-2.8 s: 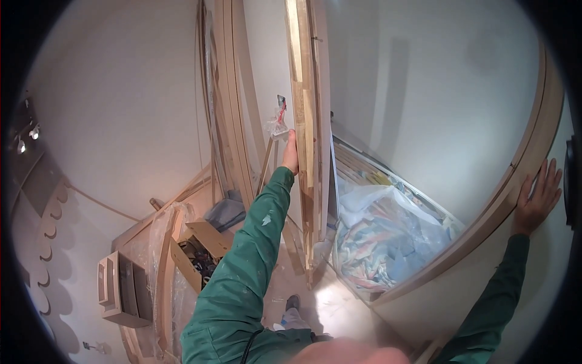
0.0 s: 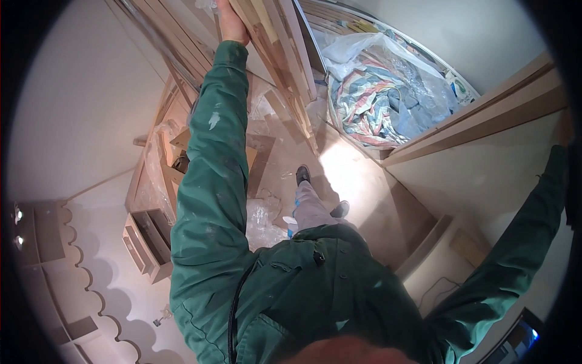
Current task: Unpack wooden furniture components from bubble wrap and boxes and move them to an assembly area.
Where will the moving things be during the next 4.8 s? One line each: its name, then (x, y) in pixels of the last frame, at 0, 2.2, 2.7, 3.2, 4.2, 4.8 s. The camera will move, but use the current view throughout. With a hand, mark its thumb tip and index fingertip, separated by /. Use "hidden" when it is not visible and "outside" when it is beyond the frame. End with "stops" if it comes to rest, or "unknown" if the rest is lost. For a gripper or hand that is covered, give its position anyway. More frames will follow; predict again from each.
long laminated wooden plank: (255, 23) (342, 31) outside outside outside (221, 8)
left hand: (210, 3)/outside (170, 20)/(202, 9) (207, 9)/(241, 6) (227, 1)/outside (220, 6)/outside (194, 16)/(232, 12)

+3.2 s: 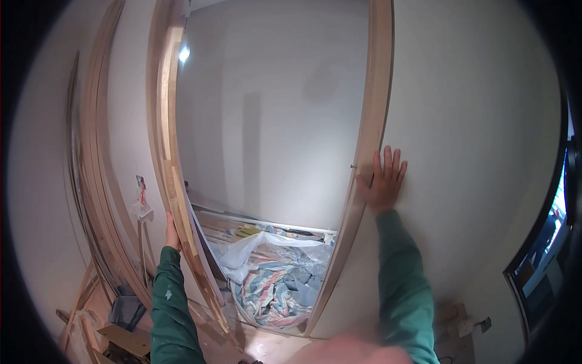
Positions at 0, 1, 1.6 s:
long laminated wooden plank: (176, 196) (174, 209) (165, 218)
left hand: (166, 212)/(183, 213) (161, 215)/(176, 214) (148, 218)/(171, 223)

